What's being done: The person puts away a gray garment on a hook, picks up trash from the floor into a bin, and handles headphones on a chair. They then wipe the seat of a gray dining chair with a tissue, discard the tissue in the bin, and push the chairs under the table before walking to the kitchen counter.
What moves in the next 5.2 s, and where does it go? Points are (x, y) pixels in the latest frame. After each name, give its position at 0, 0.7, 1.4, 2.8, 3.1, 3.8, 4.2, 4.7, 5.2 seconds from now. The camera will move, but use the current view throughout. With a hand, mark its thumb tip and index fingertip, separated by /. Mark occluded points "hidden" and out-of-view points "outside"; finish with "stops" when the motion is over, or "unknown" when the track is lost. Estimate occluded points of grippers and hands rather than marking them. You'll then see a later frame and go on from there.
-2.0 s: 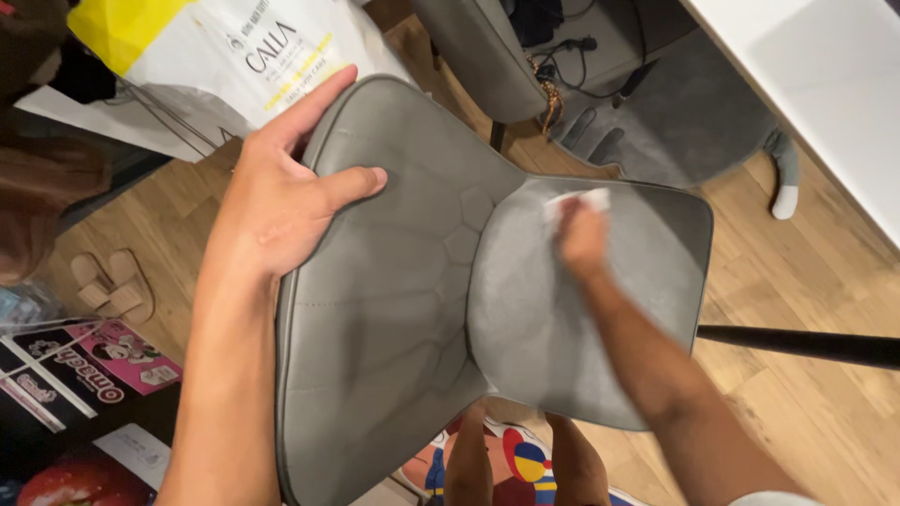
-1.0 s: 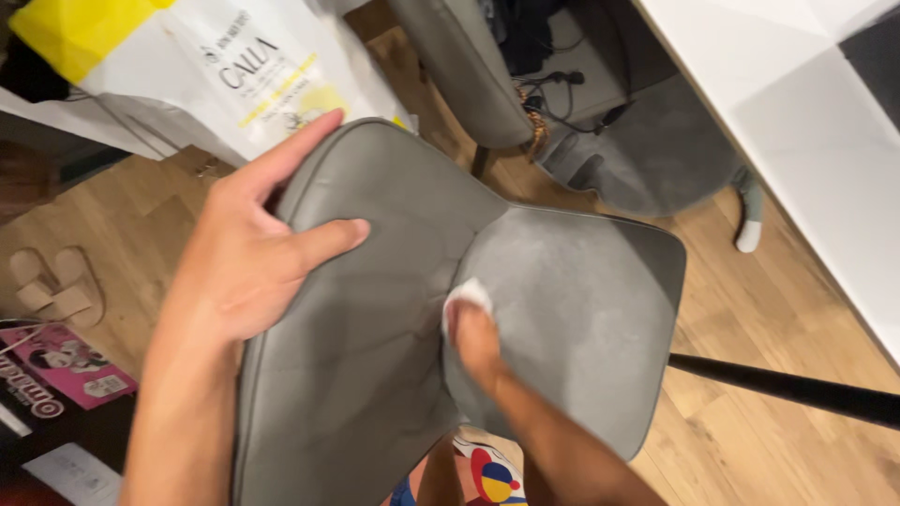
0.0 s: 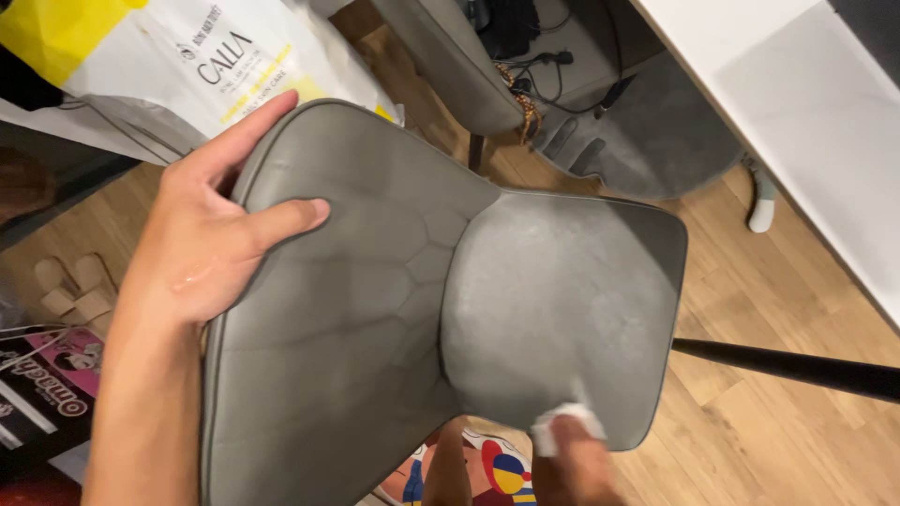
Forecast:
white tissue: (565, 424) (476, 208) (345, 124) (405, 234) (370, 422) (383, 407) (329, 475) (450, 318) (442, 323)
left hand: (320, 214)/(296, 100) (313, 155)/(295, 89) (271, 124)/(311, 99) (295, 127)/(328, 91) (303, 125)/(334, 87) (307, 128)/(331, 87) (314, 121)/(334, 81) (308, 126)/(328, 83) (303, 130)/(328, 87)
right hand: (552, 421)/(550, 417) (479, 175)/(472, 173) (340, 162)/(341, 153) (406, 244)/(398, 239) (372, 408)/(368, 398) (382, 405)/(375, 390) (322, 494)/(328, 486) (452, 299)/(451, 302) (437, 337)/(434, 331)

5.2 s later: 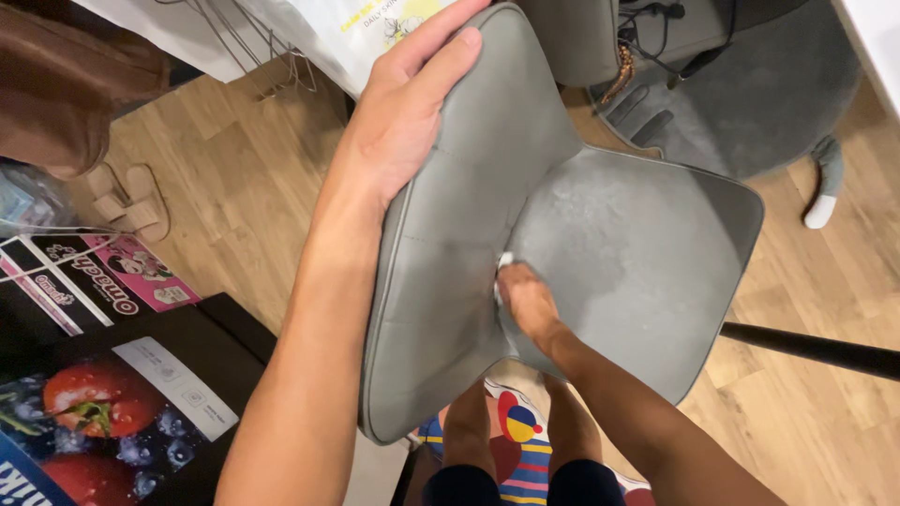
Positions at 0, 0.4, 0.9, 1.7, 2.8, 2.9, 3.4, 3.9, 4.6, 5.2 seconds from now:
white tissue: (503, 271) (532, 339) (645, 377) outside (762, 431) (722, 412) (709, 256) (624, 247) (538, 267) (759, 223)
left hand: (474, 37)/outside (472, 39)/(485, 3) (454, 43)/(473, 16) outside (767, 432)/(768, 373) (763, 431)/(742, 361) (483, 166)/(409, 45) (493, 170)/(397, 70) (466, 173)/(400, 75) (443, 192)/(390, 82)
right hand: (497, 284)/(495, 278) (530, 333)/(526, 326) (679, 365)/(643, 335) outside (836, 481)/(837, 388) (763, 430)/(738, 378) (699, 258)/(713, 254) (607, 253)/(613, 248) (563, 276)/(562, 271) (749, 223)/(754, 228)

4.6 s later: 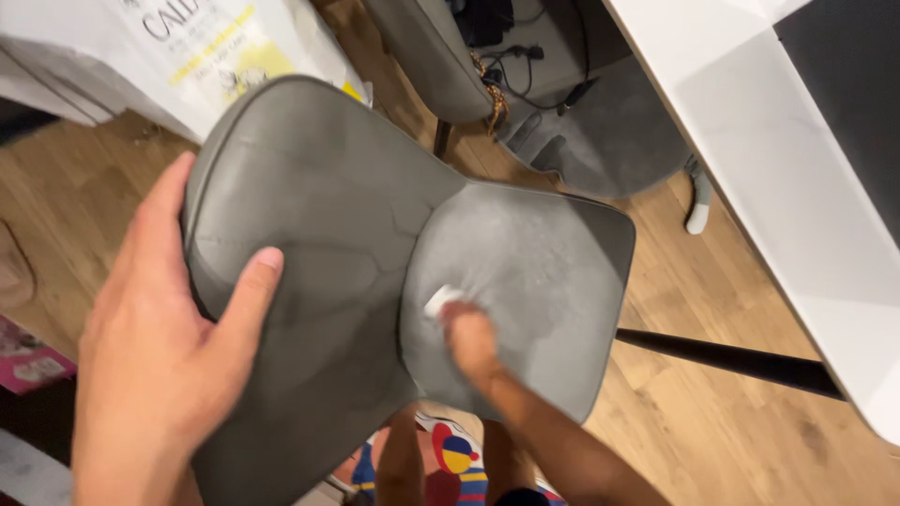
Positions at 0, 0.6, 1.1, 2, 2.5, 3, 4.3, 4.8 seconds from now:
white tissue: (443, 301) (634, 241) (557, 425) (565, 199) (551, 295) (480, 363) (509, 266) (567, 271)
left hand: (269, 254)/(178, 159) (254, 273)/(171, 165) (260, 276)/(178, 165) (107, 241)/(132, 258) (82, 205)/(153, 281) (119, 222)/(121, 209) (153, 227)/(171, 237) (152, 232)/(168, 242)
right hand: (467, 308)/(467, 302) (625, 242)/(631, 246) (551, 424)/(555, 425) (554, 198)/(560, 200) (548, 304)/(553, 300) (493, 373)/(477, 362) (502, 260)/(512, 271) (553, 264)/(566, 282)

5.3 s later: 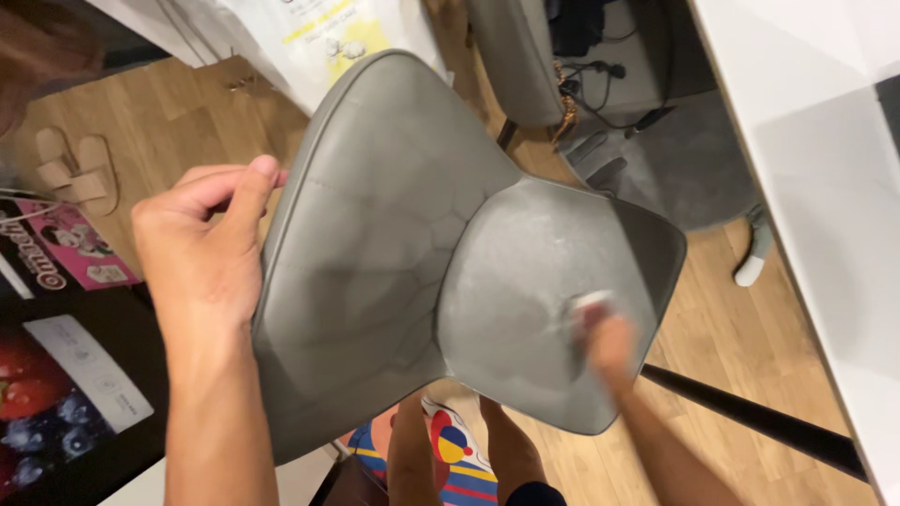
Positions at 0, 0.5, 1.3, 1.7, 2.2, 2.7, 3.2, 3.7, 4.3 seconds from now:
white tissue: (591, 306) (480, 317) (369, 355) (341, 346) (375, 273) (427, 236) (513, 160) (373, 138) (538, 185)
left hand: (270, 163)/(272, 173) (271, 162)/(272, 168) (290, 154)/(309, 163) (291, 153)/(313, 160) (292, 162)/(314, 167) (293, 168)/(312, 175) (286, 175)/(309, 186) (288, 186)/(307, 197) (263, 184)/(273, 170)
right hand: (583, 311)/(583, 314) (479, 310)/(471, 303) (369, 366)/(370, 357) (355, 349)/(357, 339) (374, 290)/(377, 283) (427, 230)/(422, 237) (505, 145)/(501, 151) (363, 146)/(368, 144) (555, 189)/(539, 167)

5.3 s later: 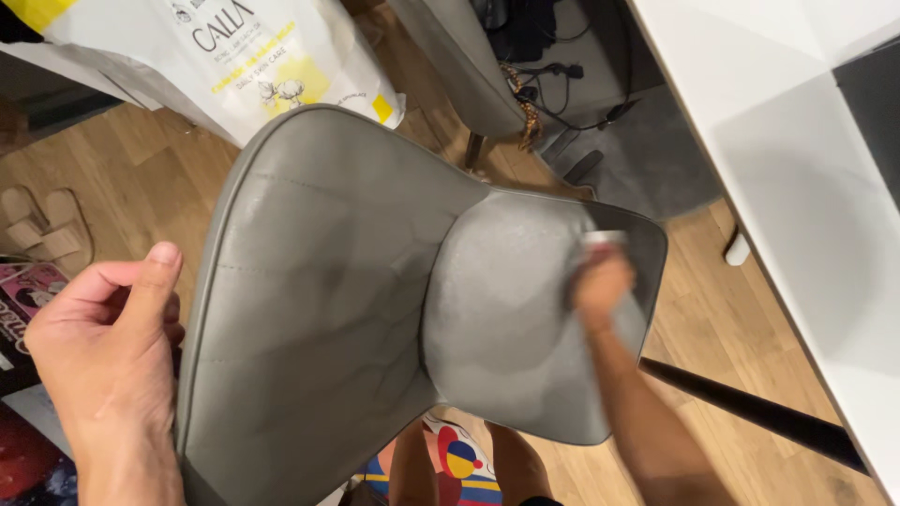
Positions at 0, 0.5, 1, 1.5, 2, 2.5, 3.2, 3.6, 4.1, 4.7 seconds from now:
white tissue: (602, 242) (638, 229) (527, 337) outside outside outside outside outside stops
left hand: (166, 249)/(166, 277) (176, 238)/(172, 262) (187, 214)/(187, 244) (200, 204)/(198, 229) outside outside outside outside outside outside
right hand: (593, 255)/(593, 252) (605, 243)/(607, 245) (531, 353)/(510, 348) unknown

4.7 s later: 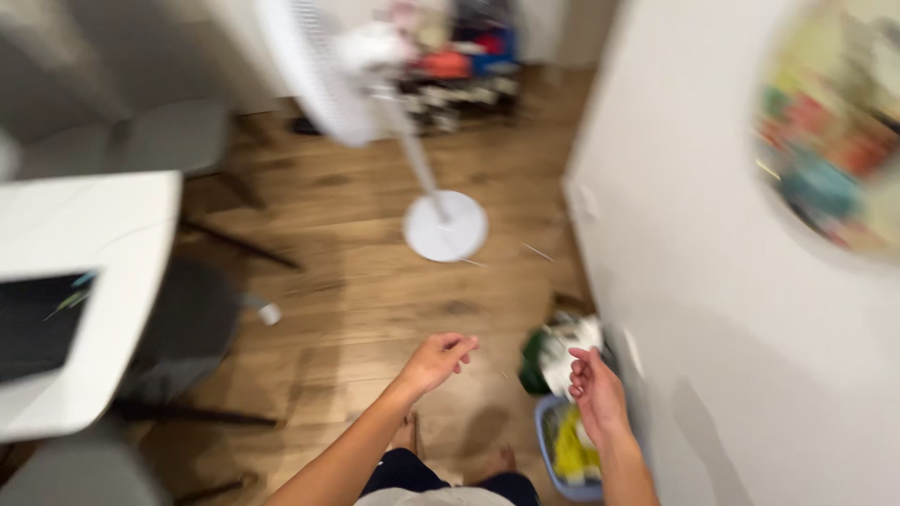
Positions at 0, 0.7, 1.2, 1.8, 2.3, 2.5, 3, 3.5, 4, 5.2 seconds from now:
left hand: (476, 339)/(478, 349) (151, 379)/(210, 366) outside/(138, 470) outside (630, 462)/(609, 468) (599, 368)/(587, 385) (593, 372)/(592, 384) (542, 350)/(548, 358) (475, 286)/(483, 289) (129, 256)/(139, 260)
right hand: (595, 350)/(571, 353) (334, 247)/(324, 265) (214, 275)/(216, 295) outside outside outside/(558, 505) (597, 466)/(573, 431) (633, 475)/(628, 466) (624, 448)/(601, 435) (248, 195)/(245, 210)

